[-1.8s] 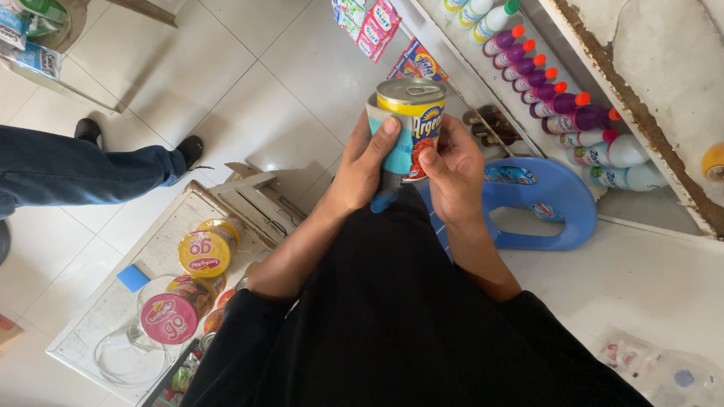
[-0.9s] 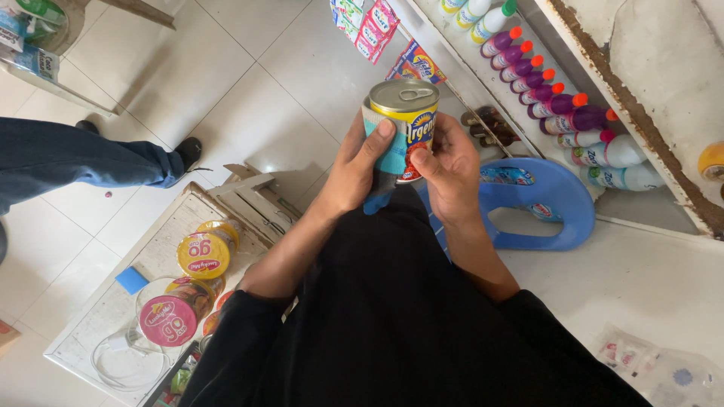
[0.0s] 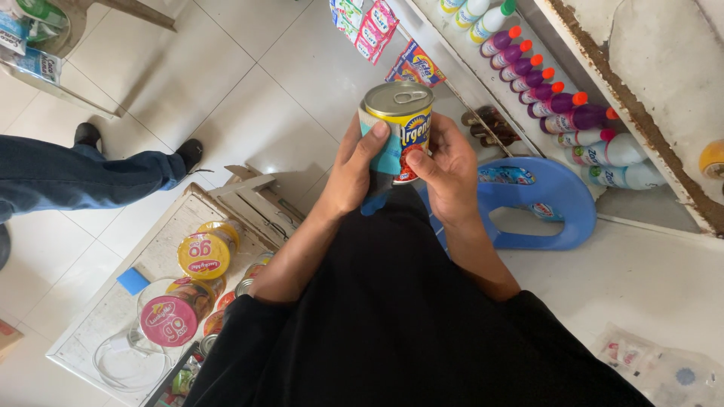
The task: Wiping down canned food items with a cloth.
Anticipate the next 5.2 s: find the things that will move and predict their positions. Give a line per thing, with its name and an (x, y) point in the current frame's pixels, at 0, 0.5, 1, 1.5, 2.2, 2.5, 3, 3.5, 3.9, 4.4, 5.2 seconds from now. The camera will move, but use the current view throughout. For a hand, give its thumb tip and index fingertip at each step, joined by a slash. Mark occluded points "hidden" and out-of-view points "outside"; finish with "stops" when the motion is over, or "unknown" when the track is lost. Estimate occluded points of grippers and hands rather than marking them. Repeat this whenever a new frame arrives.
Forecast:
left hand: (394, 122)/(387, 92) (390, 128)/(389, 99) (396, 132)/(384, 97) (393, 128)/(387, 93) (393, 125)/(395, 94) (395, 123)/(396, 92) (397, 119)/(397, 88) (392, 115)/(391, 87) (402, 132)/(401, 96) (376, 130)/(388, 100) (382, 121)/(397, 106)
right hand: (408, 158)/(414, 117) (406, 163)/(414, 120) (405, 161)/(411, 121) (393, 168)/(413, 120) (395, 168)/(413, 121) (396, 167)/(413, 122) (396, 166)/(412, 121) (395, 169)/(410, 123) (405, 163)/(420, 116) (394, 168)/(411, 124) (408, 174)/(413, 121)

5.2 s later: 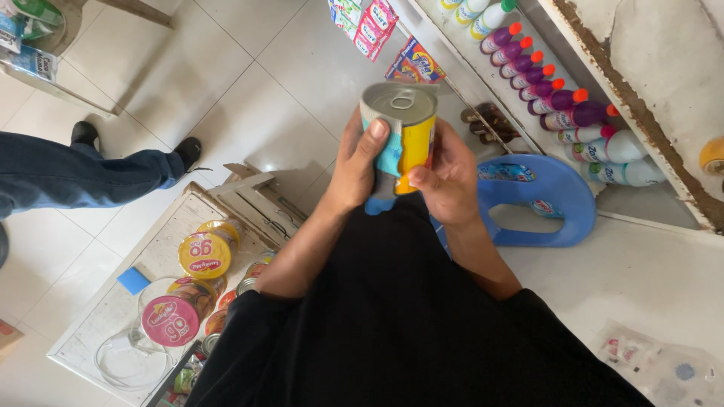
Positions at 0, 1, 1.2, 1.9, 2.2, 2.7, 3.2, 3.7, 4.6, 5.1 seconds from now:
yellow Argentina corned beef can: (402, 137) (407, 129) (405, 134) (402, 126) (400, 127) (396, 126) (389, 125) (394, 125) (402, 132) (402, 128)
left hand: (382, 119)/(397, 104) (392, 126)/(403, 114) (396, 126)/(403, 112) (396, 118)/(399, 99) (386, 113)/(391, 103) (386, 110)/(393, 95) (372, 102)/(386, 89) (388, 101)/(379, 85) (389, 131)/(396, 88) (400, 133)/(399, 92)
right hand: (409, 172)/(413, 119) (412, 162)/(413, 117) (416, 163)/(411, 125) (404, 168)/(410, 118) (429, 153)/(424, 108) (407, 167)/(410, 115) (406, 157)/(396, 121) (409, 155)/(407, 113) (426, 160)/(420, 115) (408, 167)/(414, 115)

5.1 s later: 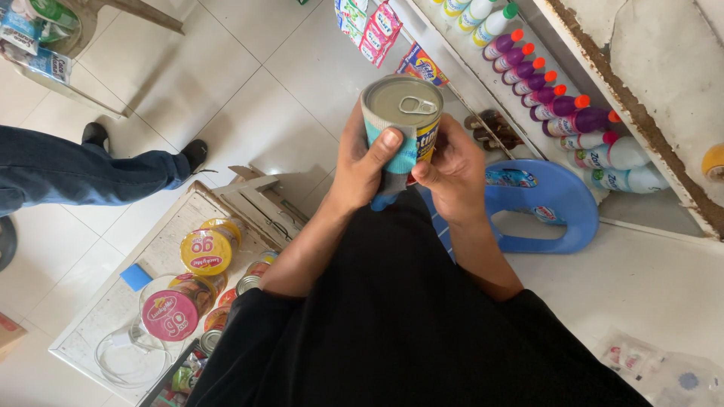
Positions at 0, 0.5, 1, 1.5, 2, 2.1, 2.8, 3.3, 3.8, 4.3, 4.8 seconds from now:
left hand: (403, 134)/(403, 94) (414, 130)/(409, 95) (419, 149)/(405, 75) (425, 154)/(403, 75) (429, 160)/(411, 84) (430, 161)/(411, 84) (437, 150)/(412, 71) (433, 150)/(412, 78) (418, 141)/(411, 103) (408, 133)/(395, 91) (411, 125)/(403, 89)
right hand: (410, 169)/(417, 118) (418, 164)/(425, 117) (439, 152)/(424, 118) (431, 156)/(427, 117) (432, 166)/(433, 122) (421, 171)/(431, 123) (415, 147)/(435, 116) (439, 150)/(426, 124) (436, 149)/(415, 129) (410, 156)/(412, 119) (407, 160)/(411, 125)

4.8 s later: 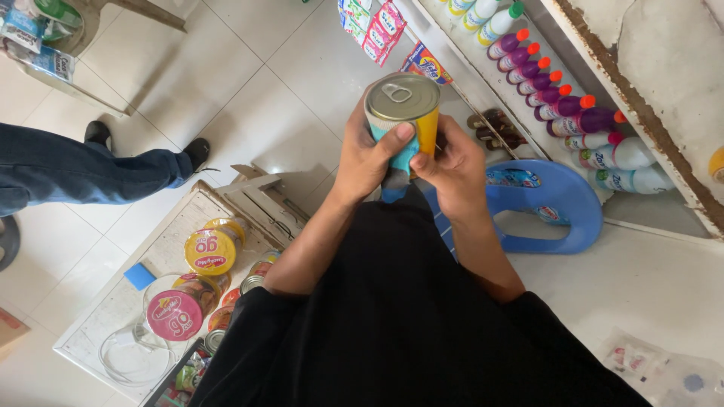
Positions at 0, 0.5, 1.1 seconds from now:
yellow Argentina corned beef can: (403, 123) (461, 128) (510, 157)
teal and grey sock-like cloth: (396, 153) (409, 133) (439, 154)
left hand: (415, 125)/(408, 90) (400, 84)/(405, 106) (436, 94)/(445, 111)
right hand: (411, 160)/(415, 125) (506, 143)/(463, 116) (524, 178)/(507, 141)

